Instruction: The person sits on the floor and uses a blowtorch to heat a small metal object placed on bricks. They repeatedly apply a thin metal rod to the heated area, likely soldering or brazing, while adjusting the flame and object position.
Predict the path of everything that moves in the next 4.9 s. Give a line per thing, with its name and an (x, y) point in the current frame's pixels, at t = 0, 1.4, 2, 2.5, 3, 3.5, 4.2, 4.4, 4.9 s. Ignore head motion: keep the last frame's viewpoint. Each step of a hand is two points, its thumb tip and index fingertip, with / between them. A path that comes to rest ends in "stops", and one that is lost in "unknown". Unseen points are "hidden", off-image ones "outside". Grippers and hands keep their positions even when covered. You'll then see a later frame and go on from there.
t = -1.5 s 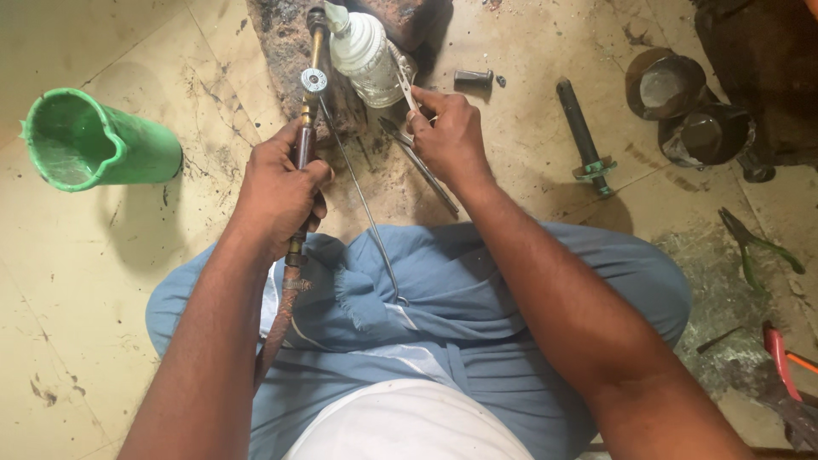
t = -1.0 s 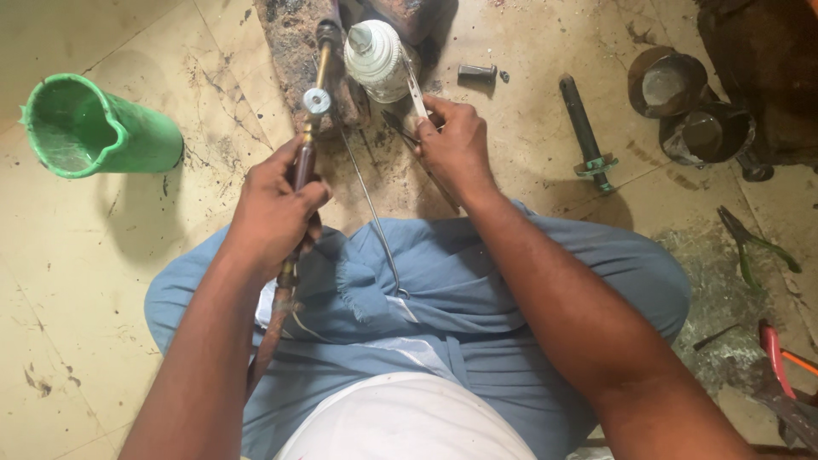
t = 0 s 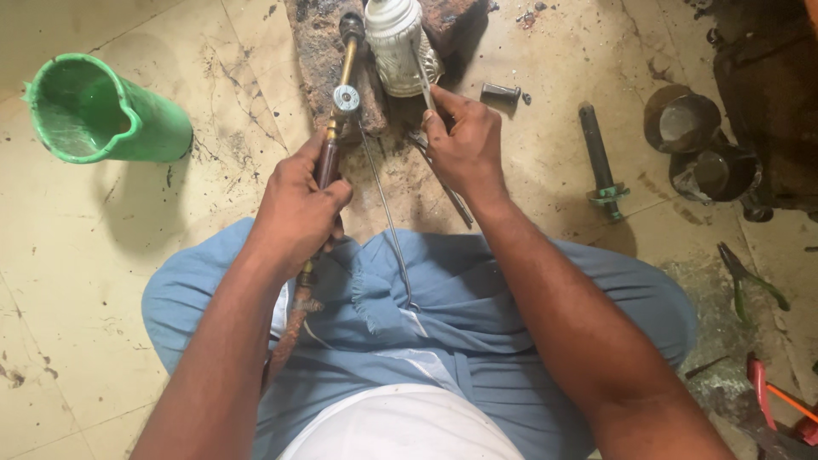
brass blowtorch with brown handle: (335, 125) (335, 133) (332, 115) (240, 206) (288, 249) (232, 253) (196, 261) (199, 258) (204, 255)
flat steel tweezers: (424, 82) (436, 63) (433, 73) (509, 105) (484, 182) (485, 183) (522, 151) (588, 152) (534, 161)
dark pointed tongs: (445, 185) (445, 185) (445, 185) (445, 185) (445, 185) (445, 185) (474, 168) (541, 164) (525, 169)
left hand: (343, 190)/(340, 126) (345, 199)/(338, 136) (342, 180)/(338, 121) (264, 271)/(248, 216) (306, 302)/(304, 254) (265, 317)/(262, 265) (242, 315)/(239, 263) stops
right hand: (429, 111)/(432, 85) (443, 91)/(446, 63) (439, 104)/(446, 77) (526, 140)/(532, 121) (509, 208)/(507, 196) (504, 198)/(505, 185) (502, 187)/(513, 183) (548, 191)/(564, 185) (551, 199)/(550, 168)

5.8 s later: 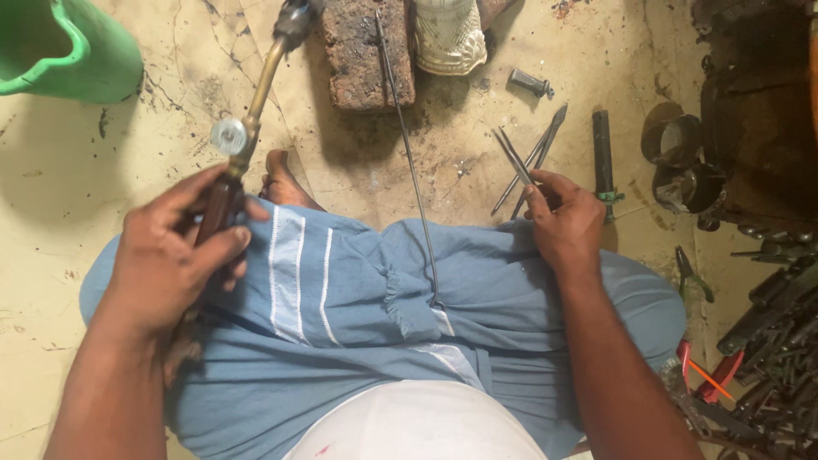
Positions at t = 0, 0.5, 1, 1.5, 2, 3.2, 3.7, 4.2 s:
brass blowtorch with brown handle: (239, 160) (262, 70) (254, 70) stops
flat steel tweezers: (516, 161) (525, 157) (561, 153) (592, 172) (726, 147) (494, 261) (416, 349) (407, 375)
small dark metal cup with solder bits: (688, 188) (688, 188) (688, 188) (688, 188) (689, 184) (488, 286) (323, 322) (330, 320)
left hand: (243, 237)/(232, 169) (263, 142)/(262, 79) (249, 132)/(224, 72) (172, 174)/(135, 134) (132, 250)/(121, 233) (430, 348)/(422, 226) (351, 347)/(300, 277) (355, 346)/(303, 276)
right hand: (529, 189)/(534, 173) (539, 186)/(540, 172) (554, 178)/(566, 172) (580, 166)/(584, 168) (699, 166)/(738, 147) (483, 332)/(541, 216) (476, 375)/(449, 341) (370, 375)/(353, 354)

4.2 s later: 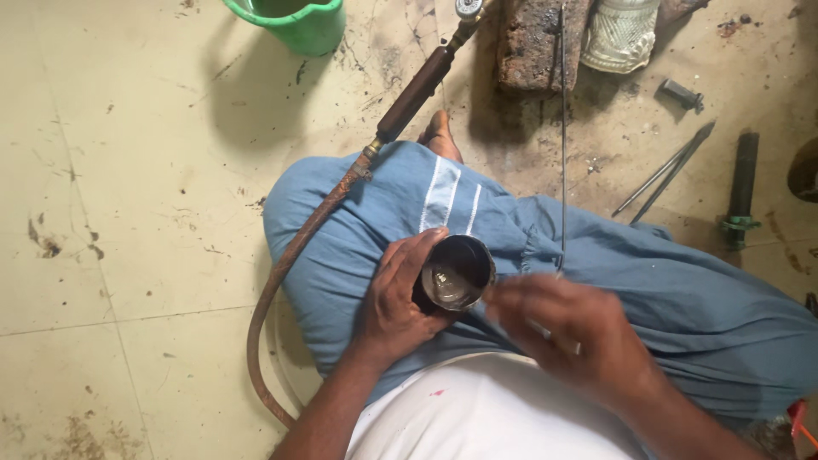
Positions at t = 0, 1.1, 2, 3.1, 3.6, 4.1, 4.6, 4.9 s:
flat steel tweezers: (537, 327) (587, 320) (578, 325) (569, 320) (559, 321) (570, 304) (552, 316) (553, 316)
left hand: (461, 308)/(439, 229) (457, 316)/(440, 235) (465, 330)/(440, 245) stops
right hand: (497, 322)/(489, 297) (564, 332)/(561, 312) (544, 333)/(545, 309) (552, 340)/(538, 302) (549, 345)/(531, 311) (550, 323)/(537, 290) (541, 331)/(529, 302) (541, 330)/(526, 300)

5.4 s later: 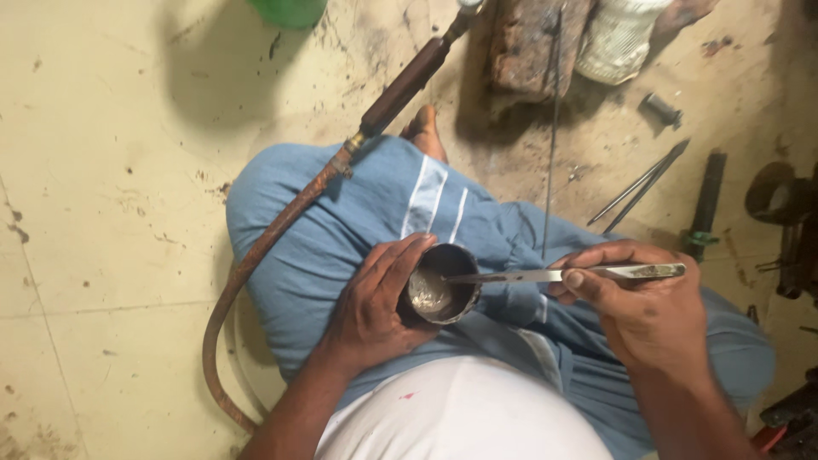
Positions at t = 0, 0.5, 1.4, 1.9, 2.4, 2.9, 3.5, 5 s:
flat steel tweezers: (562, 275) outside outside outside outside outside outside (775, 158)
small dark metal cup with solder bits: (441, 284) (418, 279) (406, 288) (408, 290) (407, 291) (406, 292) (406, 292) (617, 174)
left hand: (436, 321)/(427, 236) (419, 313)/(404, 231) (413, 318)/(390, 242) (413, 321)/(392, 242) (410, 327)/(392, 243) (411, 327)/(391, 244) (408, 329)/(390, 245) (588, 172)/(613, 147)
right hand: (578, 275)/(581, 265) (734, 169)/(750, 161) (676, 41)/(690, 32) (676, 35)/(692, 24) (688, 27)/(692, 25) (690, 25)/(693, 29) (691, 26)/(694, 30) (647, 189)/(645, 175)

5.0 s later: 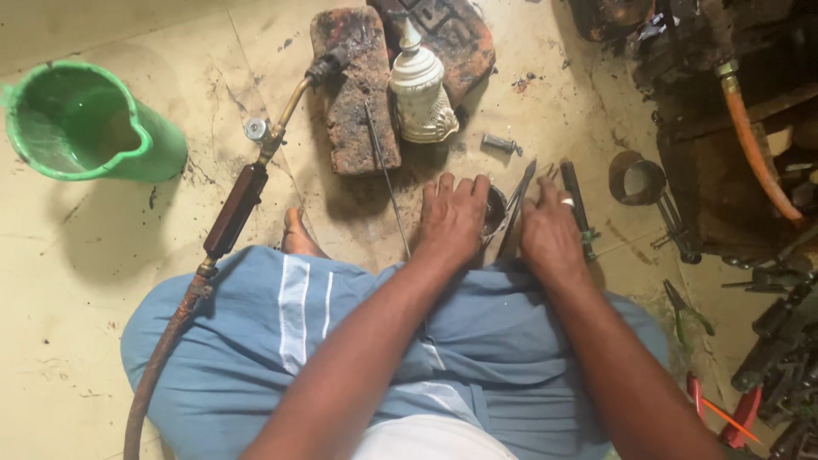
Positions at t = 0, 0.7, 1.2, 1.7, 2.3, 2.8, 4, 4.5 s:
brass blowtorch with brown handle: (266, 151) (266, 149) (310, 221) (327, 216) (323, 214) (316, 216) (322, 213) (329, 190)
flat steel tweezers: (548, 179) (540, 203) stops
left hand: (471, 212)/(482, 186) (267, 219)/(233, 180) (310, 259)/(295, 213) (316, 257)/(304, 214) (308, 263)/(294, 210) (303, 260)/(295, 209) (306, 259)/(299, 212) (298, 261)/(290, 211)
right hand: (529, 210)/(526, 197) (489, 209)/(496, 184) (286, 167)/(326, 168) (342, 160)/(343, 152) (333, 166)/(338, 163) (327, 157)/(331, 152) (333, 160)/(338, 153) (401, 195)/(403, 162)

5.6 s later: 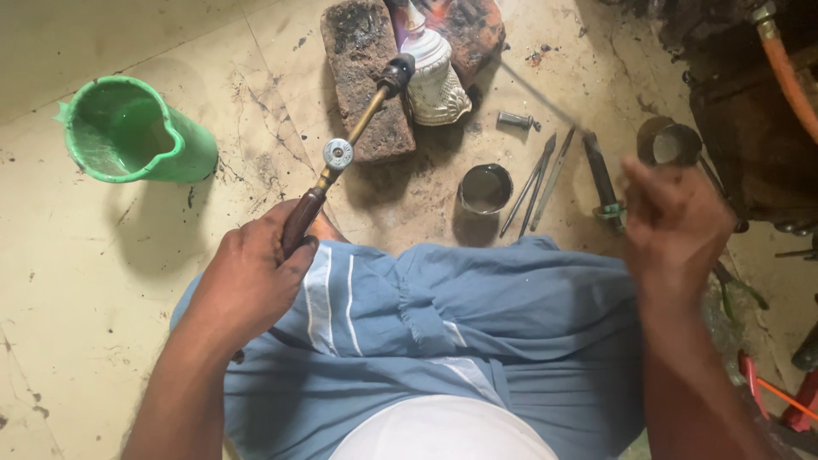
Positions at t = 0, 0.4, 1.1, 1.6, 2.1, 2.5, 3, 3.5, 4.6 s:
brass blowtorch with brown handle: (329, 176) (318, 187) (308, 189) (305, 187) (305, 185) stops
long thin metal rod with hooked end: (591, 138) (574, 71) (589, 72) (574, 76) (578, 83) (600, 74) (619, 73) (617, 63) (594, 45)
left hand: (310, 244)/(304, 205) (309, 251)/(299, 213) (296, 262)/(294, 225) (295, 260)/(289, 221) (292, 258)/(287, 226) (297, 257)/(292, 218) (299, 249)/(288, 231) stops
right hand: (635, 185)/(634, 161) (618, 96)/(608, 89) (633, 90)/(622, 85) (630, 98)/(608, 87) (620, 100)/(611, 91) (637, 85)/(630, 86) (635, 100)/(631, 86) (674, 85)/(657, 85) (651, 53)/(632, 63)

